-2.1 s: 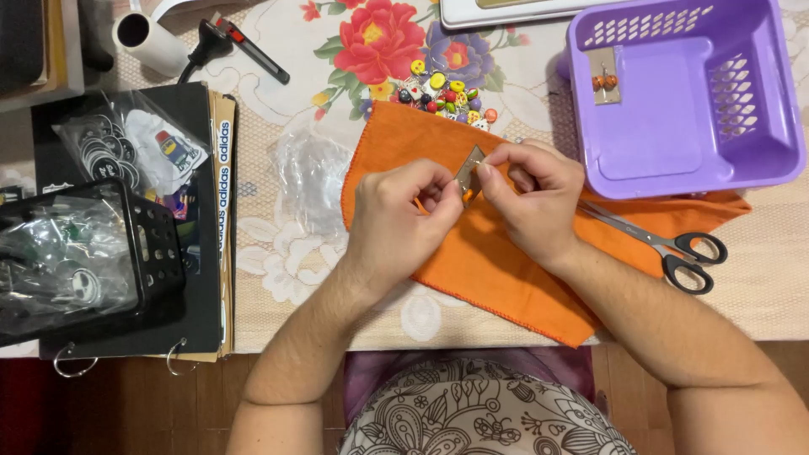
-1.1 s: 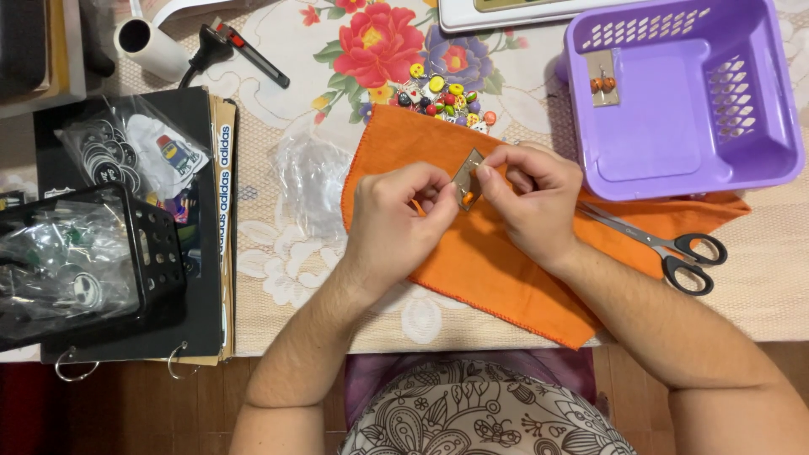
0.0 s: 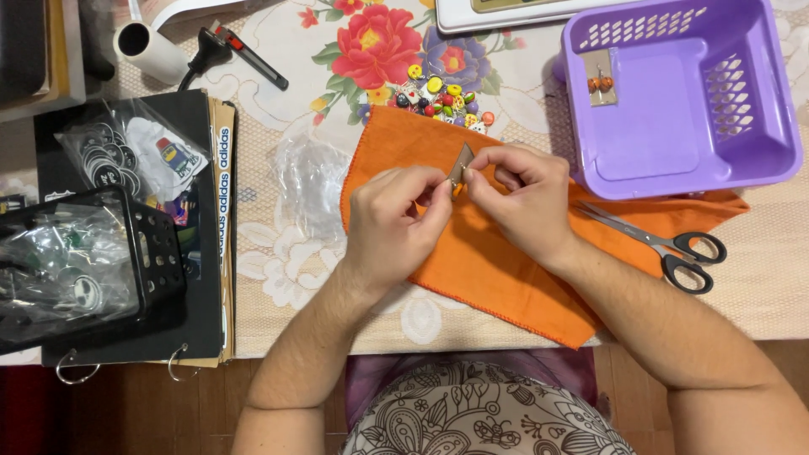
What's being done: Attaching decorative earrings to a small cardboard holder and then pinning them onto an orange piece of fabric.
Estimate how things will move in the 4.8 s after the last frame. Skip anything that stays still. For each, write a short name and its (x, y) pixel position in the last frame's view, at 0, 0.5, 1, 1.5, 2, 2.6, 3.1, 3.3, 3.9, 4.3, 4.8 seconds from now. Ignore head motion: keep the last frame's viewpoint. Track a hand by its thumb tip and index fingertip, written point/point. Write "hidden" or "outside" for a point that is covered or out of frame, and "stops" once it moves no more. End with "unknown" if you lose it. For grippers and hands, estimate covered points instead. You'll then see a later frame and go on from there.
cardboard card with orange earrings: (460, 168) (441, 157) (444, 155) (442, 164) (446, 163) (440, 156) (441, 156) (446, 154) (435, 163) (442, 163) (447, 157)
left hand: (444, 180)/(446, 191) (415, 154)/(421, 162) (382, 180)/(351, 173) (376, 151)/(365, 168) (435, 174)/(422, 142) (448, 168)/(443, 143) (440, 165)/(435, 151) (452, 169)/(444, 147) (451, 172)/(445, 153) (465, 185)/(452, 151) (460, 176)/(456, 154)
right hand: (465, 172)/(473, 166) (467, 159)/(465, 143) (465, 156)/(470, 151) (460, 164)/(467, 158) (460, 162)/(463, 159) (457, 168)/(462, 164) (462, 166)/(468, 163) (466, 162)/(472, 161) (457, 171)/(459, 168) (461, 165)/(465, 162) (467, 158)/(473, 156)

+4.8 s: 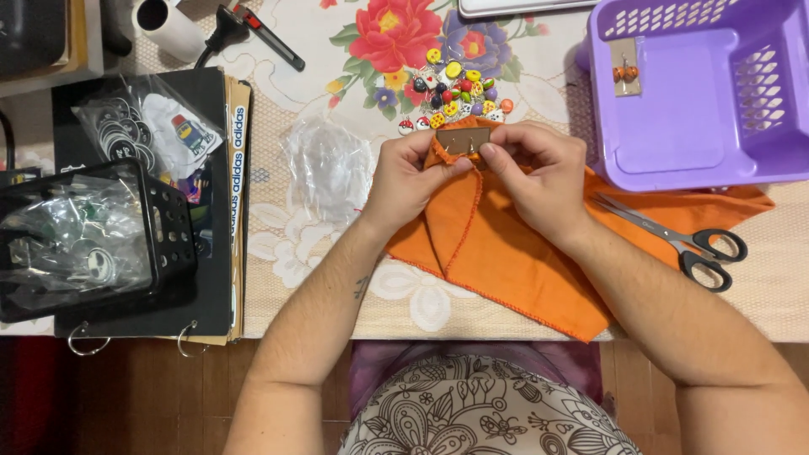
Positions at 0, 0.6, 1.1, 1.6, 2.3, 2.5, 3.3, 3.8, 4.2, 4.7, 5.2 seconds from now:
cardboard card with orange earrings: (464, 142) (479, 133) (476, 138) (482, 147) (463, 150) (465, 153) (462, 159) (459, 164) (440, 195) (459, 164) (457, 162)
small clear plastic bag: hidden hidden hidden hidden hidden hidden (328, 146) (325, 118) (429, 125) (462, 130) (455, 126)
left hand: (477, 161)/(473, 138) (437, 146)/(441, 122) (452, 151)/(458, 145) (416, 134)/(414, 110) (423, 133)/(440, 132) (432, 135)/(446, 136) (347, 163)/(339, 121) (318, 87)/(316, 91) (425, 92)/(425, 91) (461, 142)/(451, 113) (431, 125)/(423, 114)
right hand: (485, 143)/(491, 141) (503, 129)/(507, 133) (496, 137)/(504, 138) (504, 143)/(511, 144) (494, 162)/(495, 166) (493, 161)/(494, 160) (480, 157)/(479, 158) (476, 162)/(477, 162) (461, 183)/(463, 178) (482, 154)/(485, 151) (480, 152)/(486, 149)

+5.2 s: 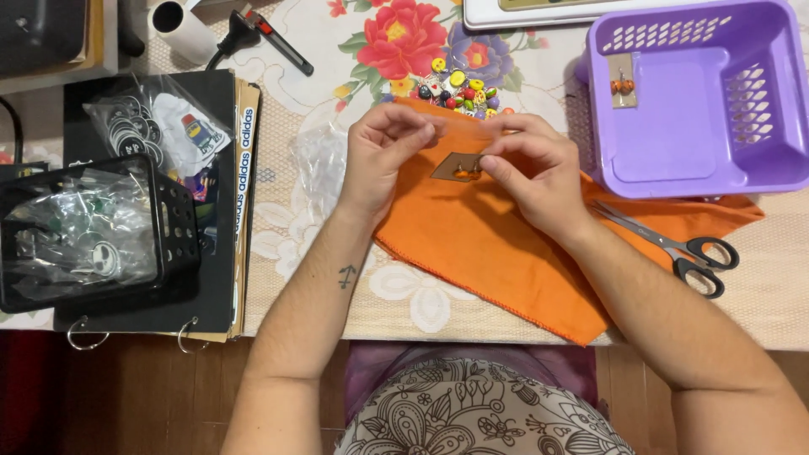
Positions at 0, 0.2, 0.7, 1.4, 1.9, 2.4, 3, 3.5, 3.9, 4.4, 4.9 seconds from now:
cardboard card with orange earrings: (459, 167) (458, 170) (460, 163) (452, 179) (516, 108) (520, 107) (644, 105) (645, 116) (645, 120) (615, 120) (606, 116)
small clear plastic bag: (458, 133) (452, 129) (454, 141) (451, 139) (475, 137) (491, 147) (572, 127) (568, 135) (574, 140) (570, 145) (571, 137)
left hand: (435, 131)/(427, 120) (440, 131)/(424, 83) (442, 136)/(447, 114) (433, 129)/(430, 126) (450, 141)/(456, 134) (473, 149)/(467, 143) (540, 130)/(543, 111) (548, 135)/(547, 124) (545, 142)/(544, 123) (549, 153)/(559, 131) (546, 140)/(561, 121)
right hand: (481, 158)/(487, 155) (484, 160)/(484, 160) (482, 157)/(488, 155) (467, 173)/(472, 170) (562, 93)/(565, 94) (574, 85)/(580, 81) (761, 92)/(760, 76) (770, 110)/(754, 98) (747, 112)/(752, 95) (710, 86)/(724, 73) (681, 86)/(692, 72)

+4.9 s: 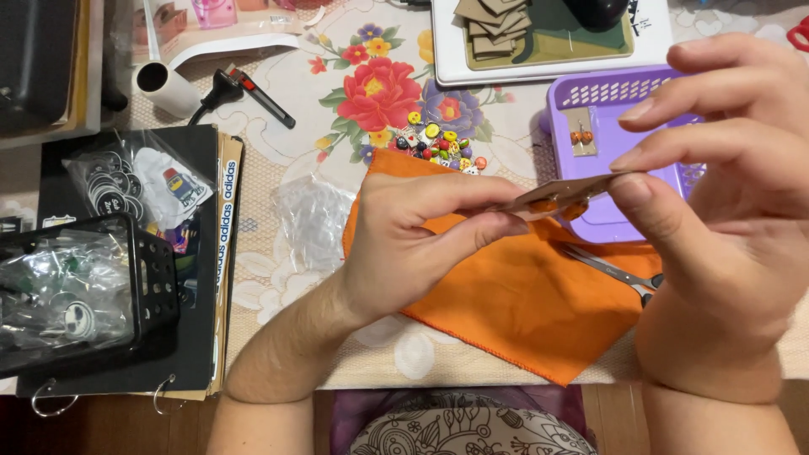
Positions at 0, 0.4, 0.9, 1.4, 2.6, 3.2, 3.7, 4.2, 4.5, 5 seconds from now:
cardboard card with orange earrings: (564, 193) (555, 227) (559, 268) (564, 260) (548, 221) (527, 183) (519, 169) (513, 173) stops
small clear plastic bag: (533, 214) (548, 218) (527, 256) (511, 251) (532, 237) (518, 215) (516, 220) (513, 223) stops
left hand: (512, 216)/(523, 199) (509, 239)/(515, 221) (531, 323)/(496, 273) (518, 294)/(483, 236) (514, 263)/(509, 235) (513, 193)/(514, 176) (520, 199)/(520, 188) (532, 208)/(525, 196) (533, 203)/(514, 198) (523, 193)/(509, 185)
right hand: (624, 173)/(633, 158) (596, 237)/(596, 213) (671, 239)/(599, 247) (673, 228)/(619, 242) (582, 194)/(585, 190) (555, 167)/(567, 157) (550, 150)/(559, 147) (543, 157)/(556, 156) (537, 160)/(549, 163) (538, 161)/(550, 161)

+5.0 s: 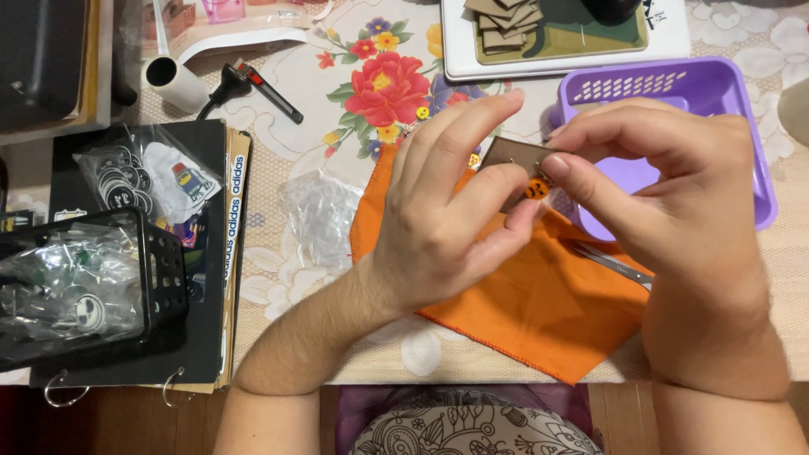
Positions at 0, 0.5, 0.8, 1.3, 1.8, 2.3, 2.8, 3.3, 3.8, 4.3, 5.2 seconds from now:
cardboard card with orange earrings: (517, 167) (518, 166) (517, 165) (514, 166) (524, 165) (507, 187) (501, 184) (493, 199) (518, 164) (520, 165) (533, 137)
small clear plastic bag: (517, 220) (515, 226) (514, 230) (514, 230) (524, 204) (507, 191) (514, 176) (499, 181) (521, 149) (522, 141) (529, 141)
left hand: (533, 187)/(519, 179) (542, 194)/(512, 176) (530, 187)/(504, 177) (528, 183)/(505, 181) (528, 185)/(517, 179) (535, 208)/(492, 118) (518, 196)/(515, 171) (482, 155)/(483, 140) (473, 164)/(449, 62) (490, 163)/(499, 127) (461, 148)/(433, 45)
right hand: (549, 155)/(561, 156) (548, 155)/(560, 154) (549, 155)/(561, 156) (546, 157)/(559, 156) (553, 159)/(568, 152) (550, 183)/(560, 182) (571, 160)/(561, 166) (544, 172)/(596, 94) (565, 142)/(586, 125) (543, 165)/(569, 118) (557, 196)/(555, 175)

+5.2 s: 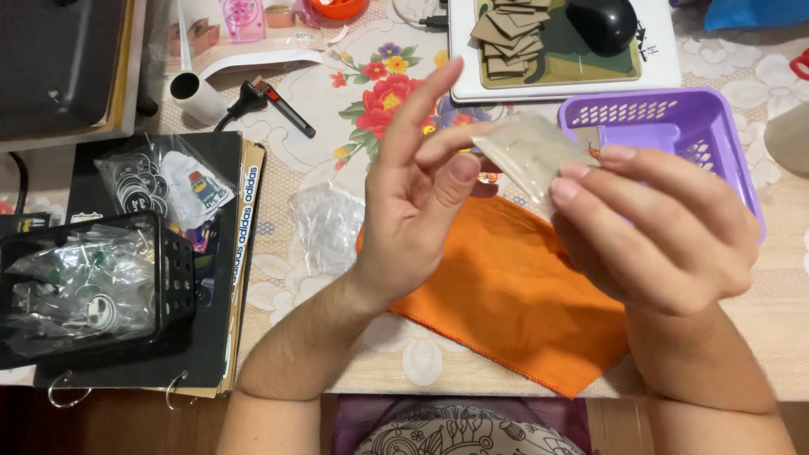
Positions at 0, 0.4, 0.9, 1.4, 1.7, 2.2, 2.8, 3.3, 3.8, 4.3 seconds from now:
cardboard card with orange earrings: (536, 154) (525, 149) (523, 160) (502, 150) (465, 149) (468, 153) (469, 159) (488, 165) (550, 179) (520, 170)
small clear plastic bag: (532, 158) (522, 154) (523, 160) (502, 150) (463, 152) (467, 156) (468, 162) (487, 167) (552, 178) (523, 166)
left hand: (471, 162)/(446, 70) (486, 174)/(487, 138) (505, 189)/(507, 136) (490, 187)/(479, 124) (458, 183)/(432, 112) (460, 184)/(436, 120) (463, 186)/(439, 123) (479, 192)/(460, 130) (543, 214)/(541, 156) (503, 200)/(503, 152)
right hand: (558, 208)/(556, 189) (560, 236)/(610, 136) (547, 187)/(585, 112) (763, 136)/outside outside (766, 247)/(758, 246) (762, 253)/(759, 263) (777, 249)/(775, 255) (573, 208)/(581, 210) (542, 180)/(556, 186)

